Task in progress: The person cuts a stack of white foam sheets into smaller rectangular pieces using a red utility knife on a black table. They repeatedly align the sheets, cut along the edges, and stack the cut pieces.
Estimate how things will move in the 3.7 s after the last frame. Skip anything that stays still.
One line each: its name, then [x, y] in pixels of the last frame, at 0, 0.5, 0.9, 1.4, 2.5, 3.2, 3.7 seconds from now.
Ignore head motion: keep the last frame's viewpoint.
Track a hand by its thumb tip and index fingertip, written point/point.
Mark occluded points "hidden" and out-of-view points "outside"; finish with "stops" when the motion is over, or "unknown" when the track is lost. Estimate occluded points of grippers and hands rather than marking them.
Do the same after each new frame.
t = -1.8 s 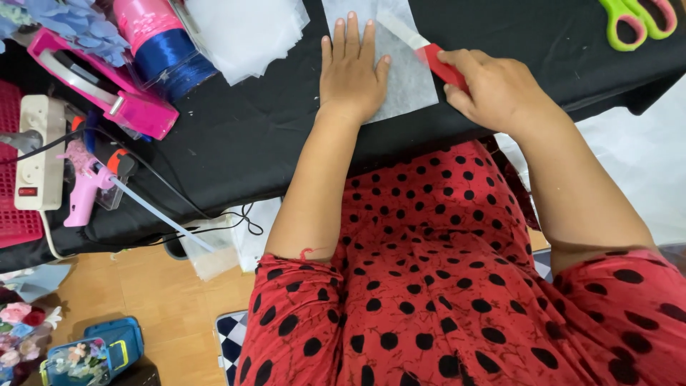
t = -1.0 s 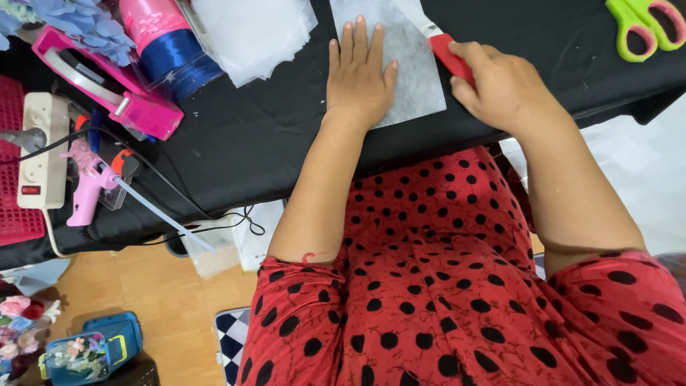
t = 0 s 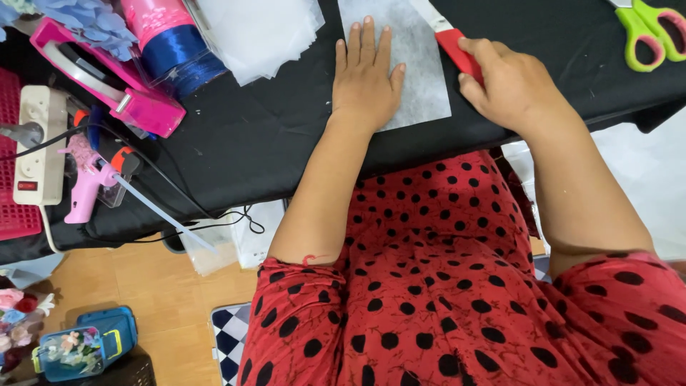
red utility knife: [450, 41] [453, 25] [445, 20] [463, 15] outside outside outside
thin white foam sheet: [407, 51] [404, 45] [404, 43] [404, 41] stops
right hand: [467, 78]/[466, 41] [472, 62]/[471, 24] [459, 55]/[456, 17] [481, 53]/[479, 13] [466, 31]/outside [482, 28]/outside [463, 38]/outside

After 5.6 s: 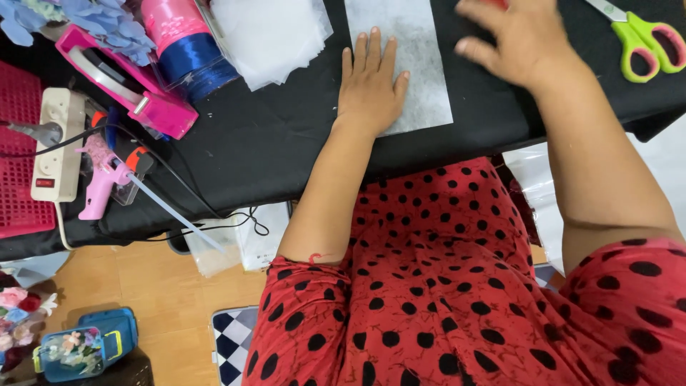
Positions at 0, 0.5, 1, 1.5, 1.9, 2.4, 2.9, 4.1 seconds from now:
red utility knife: [496, 4] [522, 45] hidden hidden hidden hidden hidden hidden
thin white foam sheet: [407, 47] [412, 81] [408, 109] [432, 141] [513, 91] [406, 111] [411, 143] [383, 189]
thin white foam sheet: hidden hidden hidden [404, 97] [398, 146] stops
left hand: [405, 73]/[392, 39] [400, 72]/[391, 29] [362, 85]/[369, 51] [369, 66]/[371, 38] [364, 93]/[375, 68] [374, 143]/[381, 123] [381, 177]/[389, 153] [363, 192]/[354, 158]
right hand: [453, 64]/[449, 25] [437, 118]/[440, 116] [440, 155]/[442, 156] [482, 177]/[482, 184] [616, 97]/[607, 112] [398, 171]/[399, 161] [450, 157]/[422, 168] [426, 194]/[406, 178]

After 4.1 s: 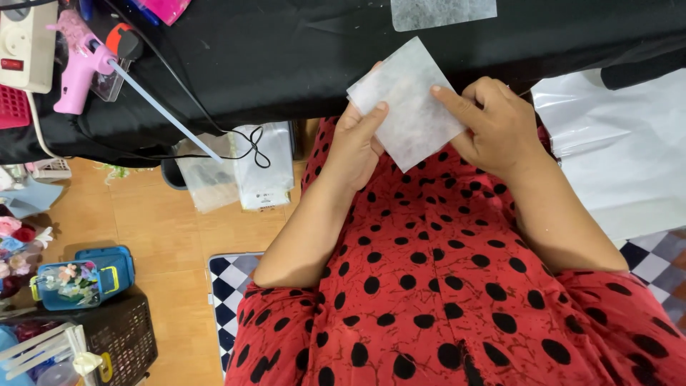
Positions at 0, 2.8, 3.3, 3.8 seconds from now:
red utility knife: hidden hidden outside [532, 115]
thin white foam sheet: [407, 104] outside outside outside
left hand: [385, 102]/[377, 66] outside stops

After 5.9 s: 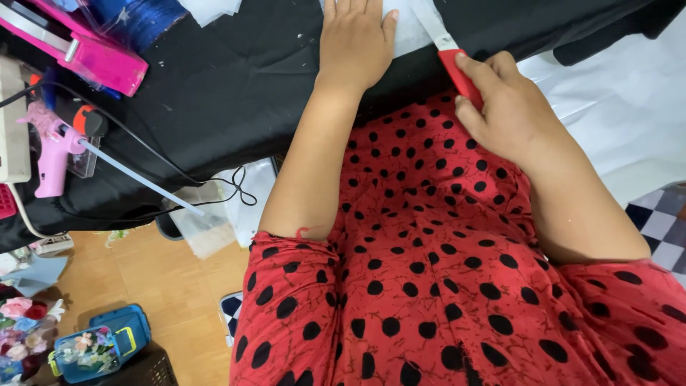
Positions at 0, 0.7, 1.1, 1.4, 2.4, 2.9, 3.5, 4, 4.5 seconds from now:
red utility knife: [452, 59] [454, 39] [452, 22] [447, 17] outside outside outside stops
thin white foam sheet: hidden [404, 9] [405, 4] outside outside outside [407, 1] outside outside
right hand: [461, 99]/[462, 54] [465, 80]/[462, 34] [464, 63]/[461, 15] [459, 59]/[455, 10] [471, 33]/outside outside outside outside outside

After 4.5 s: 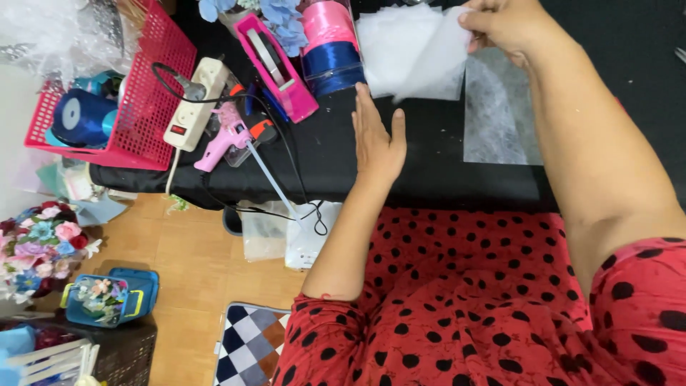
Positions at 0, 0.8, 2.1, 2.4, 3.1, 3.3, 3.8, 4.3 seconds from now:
thin white foam sheet: [434, 56] [412, 54] hidden hidden hidden hidden hidden hidden
thin white foam sheet: [497, 102] [497, 102] [522, 137] [519, 130] [509, 130] [513, 122] [516, 121] [507, 134]
left hand: [398, 111]/[358, 85] [406, 117]/[372, 86] [464, 171]/[455, 121] [469, 167]/[462, 121] [498, 162]/[485, 133] [497, 159]/[487, 131] [472, 143]/[435, 87] [470, 144]/[467, 121]

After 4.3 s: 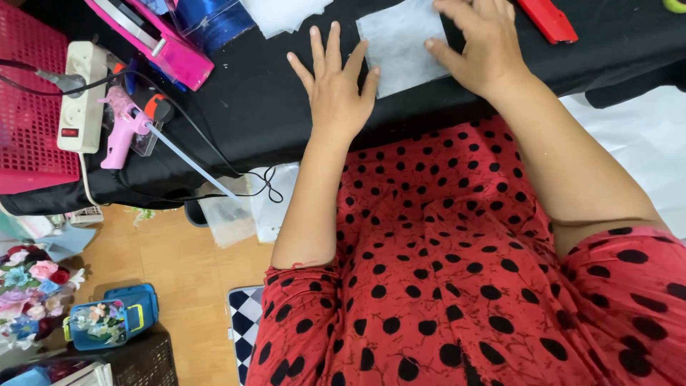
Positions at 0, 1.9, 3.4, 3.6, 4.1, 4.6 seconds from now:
red utility knife: [541, 13] [553, 36] [457, 91] [457, 89] [476, 99] [470, 79]
thin white foam sheet: [405, 45] [424, 46] [422, 36] [424, 36] [426, 42] [424, 42]
left hand: [375, 67]/[367, 42] [410, 43]/[402, 5] stops
right hand: [430, 39]/[437, 7] [540, 27]/[552, 23] [464, 123]/[469, 97] [462, 118]/[467, 93] [481, 134]/[490, 104] [477, 112]/[483, 83]

